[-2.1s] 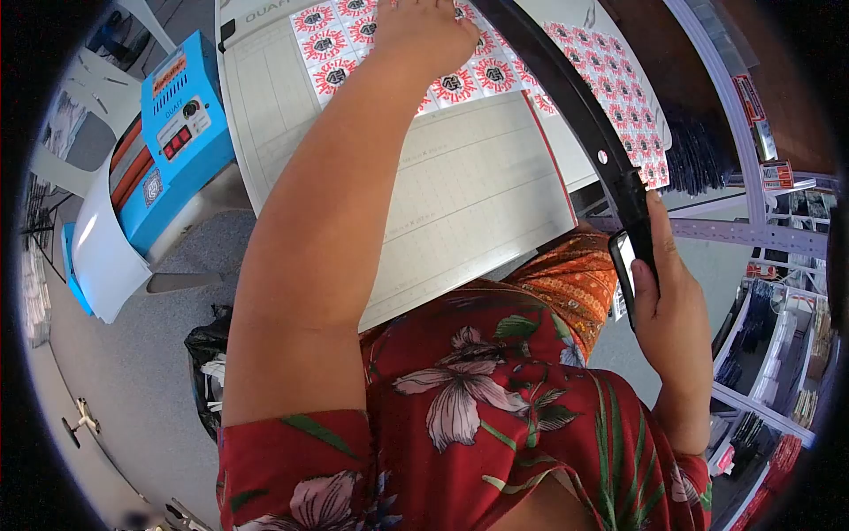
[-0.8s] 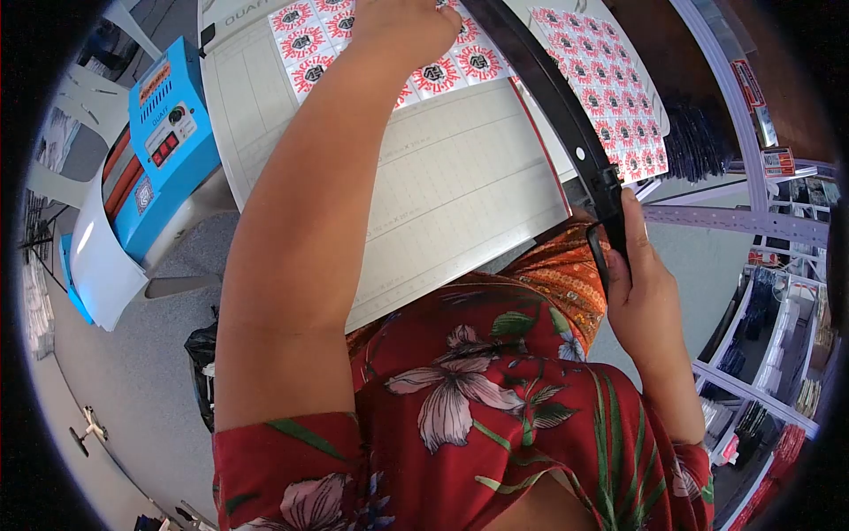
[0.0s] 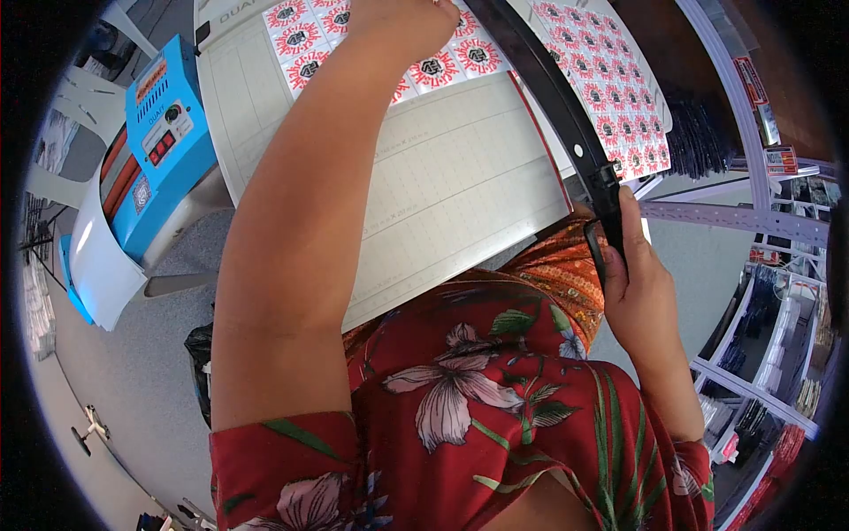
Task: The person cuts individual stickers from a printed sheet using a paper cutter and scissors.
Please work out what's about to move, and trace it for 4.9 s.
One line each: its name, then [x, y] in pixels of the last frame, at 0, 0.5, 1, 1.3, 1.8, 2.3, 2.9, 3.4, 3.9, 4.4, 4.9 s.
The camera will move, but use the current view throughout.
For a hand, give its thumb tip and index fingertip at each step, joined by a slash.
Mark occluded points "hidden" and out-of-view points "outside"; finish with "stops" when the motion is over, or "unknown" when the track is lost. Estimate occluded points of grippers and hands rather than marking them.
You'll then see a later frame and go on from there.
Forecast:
black paper cutter blade arm: [584, 153] [582, 153] [666, 126] [657, 99] stops
smaller red and white sticker sheet: [342, 24] [340, 25] [411, 67] [394, 63] [319, 66] [320, 66] [314, 70] [307, 86] [340, 82] [304, 59] [304, 59]
strip of four red and white stickers: hidden hidden hidden hidden [535, 36] [551, 32] [505, 30] [550, 38] [584, 161] [603, 272] [590, 265]
right hand: [610, 252]/[627, 189] [608, 252]/[623, 191] [696, 265]/[716, 171] [637, 145]/[625, 116] [556, 97]/[550, 79] [570, 113]/[571, 90] [520, 32]/[532, 12] [565, 59]/[556, 44] [601, 181]/[583, 156] [629, 274]/[608, 257] [758, 129]/[761, 126]

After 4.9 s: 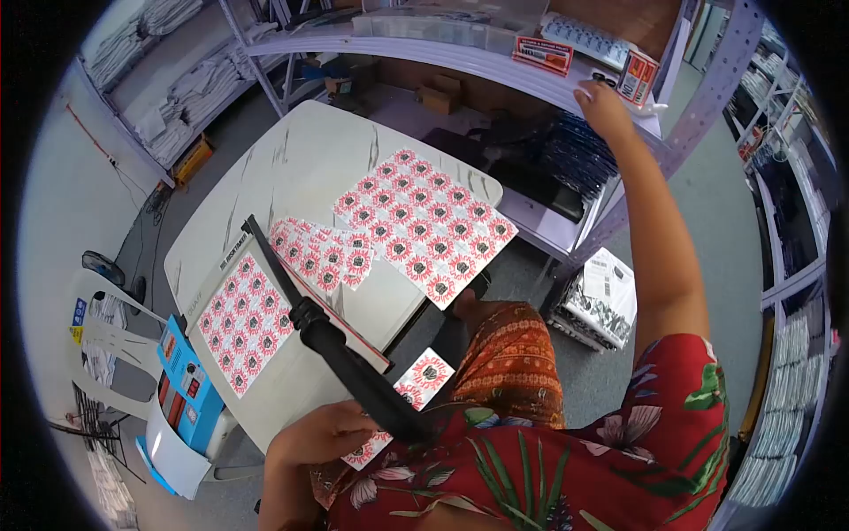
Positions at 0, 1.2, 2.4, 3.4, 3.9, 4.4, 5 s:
strip of four red and white stickers: [405, 396] [273, 471] [260, 471] [268, 460] [266, 463] [270, 462] [274, 461]
black-handled scissors: [608, 82] [450, 500] [384, 493] [391, 486] stops
left hand: [368, 437]/[386, 426] [317, 505]/[288, 474] [319, 504]/[275, 476] [326, 494]/[278, 468] [329, 496]/[278, 471] unknown
right hand: [573, 92]/[579, 83] [475, 496]/[459, 498] [405, 530]/[383, 489] [411, 527]/[388, 486] [410, 525]/[388, 485] stops

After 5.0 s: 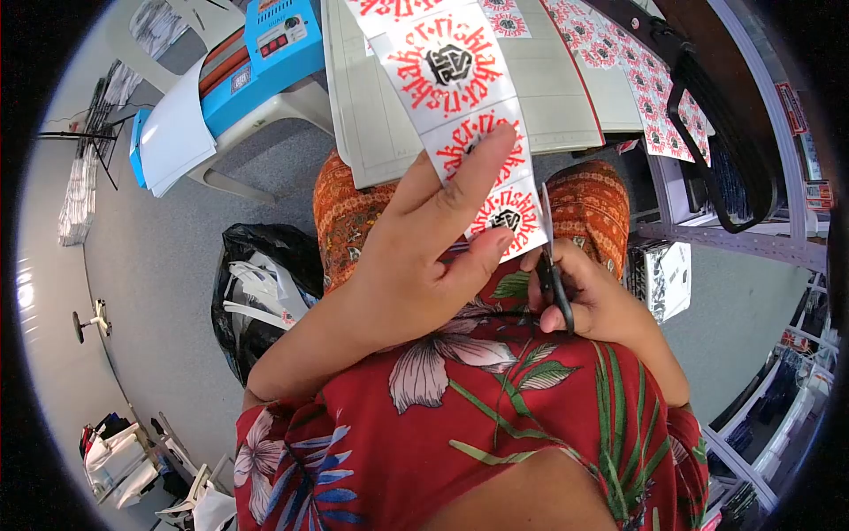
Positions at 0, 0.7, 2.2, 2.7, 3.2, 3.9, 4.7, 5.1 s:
strip of four red and white stickers: [466, 112] [482, 130] [498, 135] [487, 133] [466, 103] [463, 76] [470, 92] [471, 98]
black-handled scissors: [550, 260] [555, 264] [558, 255] [551, 231] [535, 191] [527, 160] stops
left hand: [491, 236]/[492, 134] [497, 250]/[511, 149] [509, 259]/[538, 162] [505, 258]/[515, 156] [492, 218]/[497, 118] [489, 176]/[494, 82] [490, 201]/[492, 98] [492, 209]/[493, 104]
right hand: [531, 330]/[524, 266] [530, 331]/[524, 260] [518, 304]/[524, 246] [509, 278]/[516, 227] [501, 247]/[507, 200] [500, 216]/[503, 164] [499, 222]/[496, 160] [493, 222]/[497, 163]

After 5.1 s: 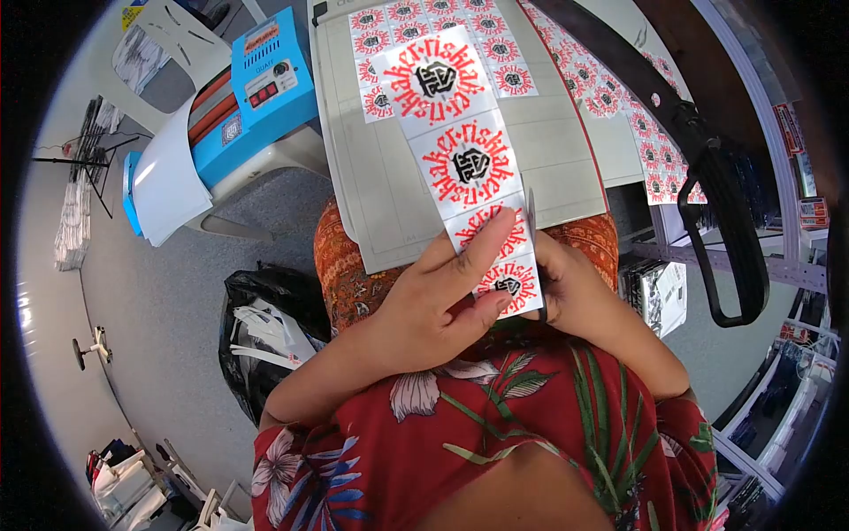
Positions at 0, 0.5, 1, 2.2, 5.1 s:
strip of four red and white stickers: [480, 200] [470, 183] [464, 124] [500, 245] hidden
black-handled scissors: [535, 247] [532, 232] [528, 228] [613, 334] [801, 186]
left hand: [500, 308]/[504, 215] [496, 283]/[496, 196] [466, 185]/[480, 156] [494, 306]/[495, 298] [262, 196]/[249, 169]
right hand: [499, 308]/[503, 249] [503, 295]/[507, 252] [513, 295]/[513, 276] [523, 280]/[528, 234] [802, 168]/[803, 170]

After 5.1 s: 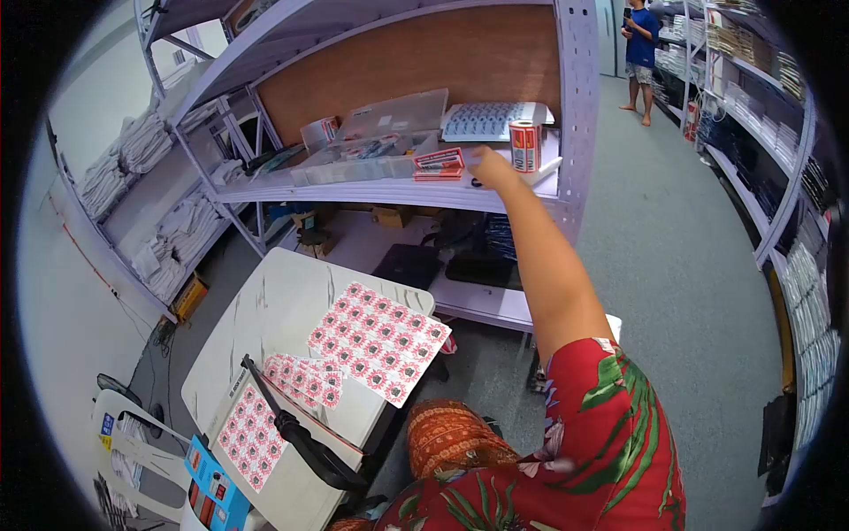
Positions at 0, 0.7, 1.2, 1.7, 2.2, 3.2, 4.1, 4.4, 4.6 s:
black paper cutter blade arm: [281, 417] [276, 418] [278, 421] [262, 359] [262, 359] [262, 359] [262, 359] [262, 359] [239, 387]
smaller red and white sticker sheet: [252, 437] [255, 429] [254, 429] [269, 407] [275, 403] [280, 401] stops
black-handled scissors: [479, 181] [485, 196] hidden hidden hidden hidden hidden hidden hidden
left hand: outside/[233, 530] [267, 466]/[256, 452] [268, 463]/[258, 453] [276, 438]/[269, 424] [263, 408]/[254, 397] unknown
right hand: [469, 165]/[475, 159] [362, 499]/[343, 484] [329, 480]/[366, 465] [291, 415]/[296, 412] [303, 396]/[299, 387] [304, 396]/[300, 388] [305, 396]/[301, 388] [305, 385]/[300, 374] [244, 361]/[245, 319]

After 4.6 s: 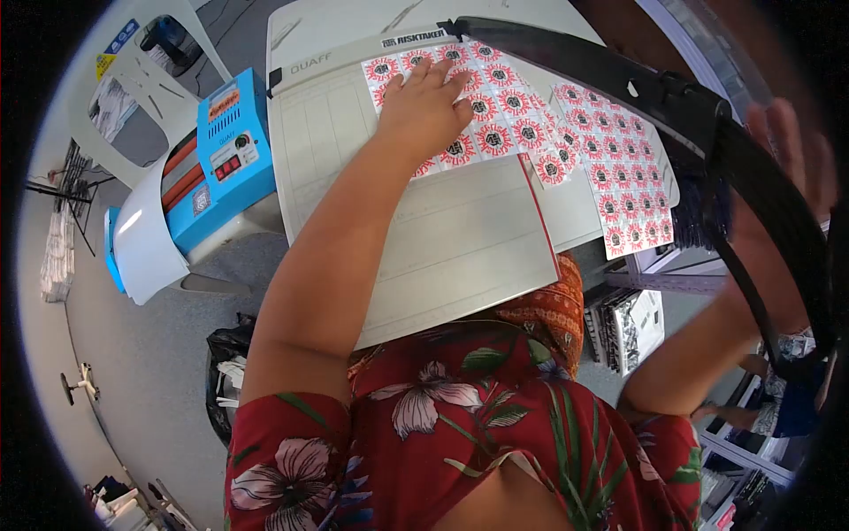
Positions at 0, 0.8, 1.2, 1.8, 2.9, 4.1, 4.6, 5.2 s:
black paper cutter blade arm: [647, 92] [593, 206] [588, 211] [587, 214] [575, 223] [572, 225] stops
smaller red and white sticker sheet: [474, 105] [478, 110] [477, 109] hidden hidden hidden hidden [468, 124]
right hand: [764, 145]/[761, 98] [653, 349]/[665, 352] [640, 351]/[652, 354] [636, 350]/[654, 288] [611, 351]/[625, 297] [597, 346]/[610, 305] [593, 345]/[604, 308] [590, 342]/[601, 308]

